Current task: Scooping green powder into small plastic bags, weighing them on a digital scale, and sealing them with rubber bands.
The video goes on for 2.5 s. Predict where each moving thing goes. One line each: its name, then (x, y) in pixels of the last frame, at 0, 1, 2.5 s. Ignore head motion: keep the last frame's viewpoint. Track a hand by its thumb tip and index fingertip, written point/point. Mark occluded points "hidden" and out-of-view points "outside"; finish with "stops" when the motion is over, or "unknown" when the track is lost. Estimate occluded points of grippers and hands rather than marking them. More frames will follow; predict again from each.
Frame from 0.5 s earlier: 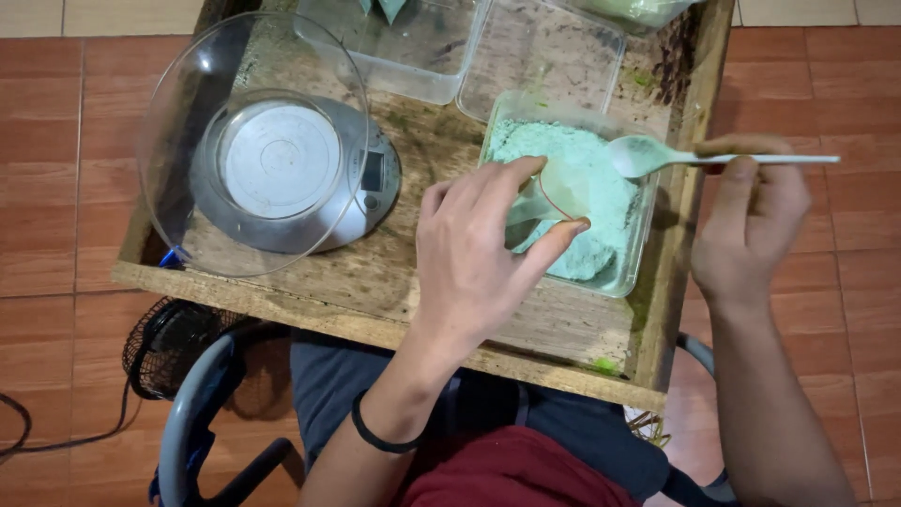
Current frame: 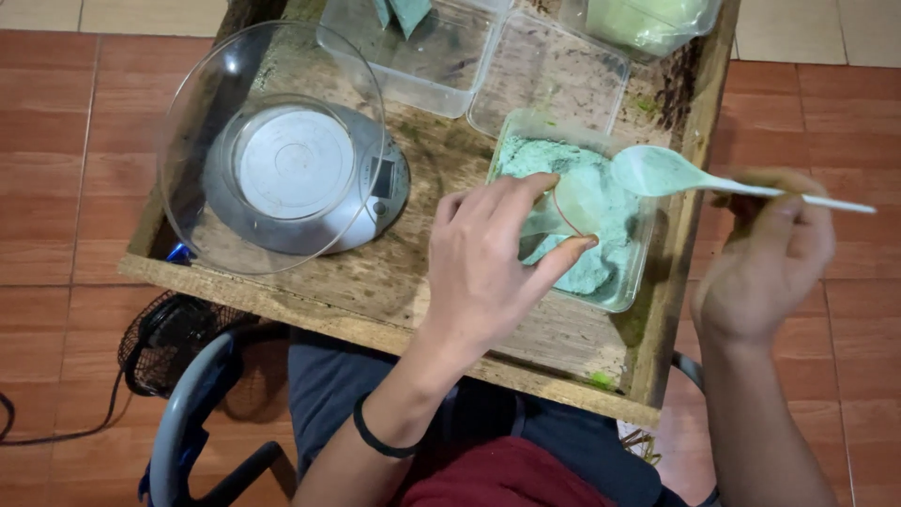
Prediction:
white plastic spoon: (715, 182) (647, 192) (711, 184)
right hand: (791, 189)/(758, 178) (694, 186)/(657, 183) (787, 198)/(752, 184)

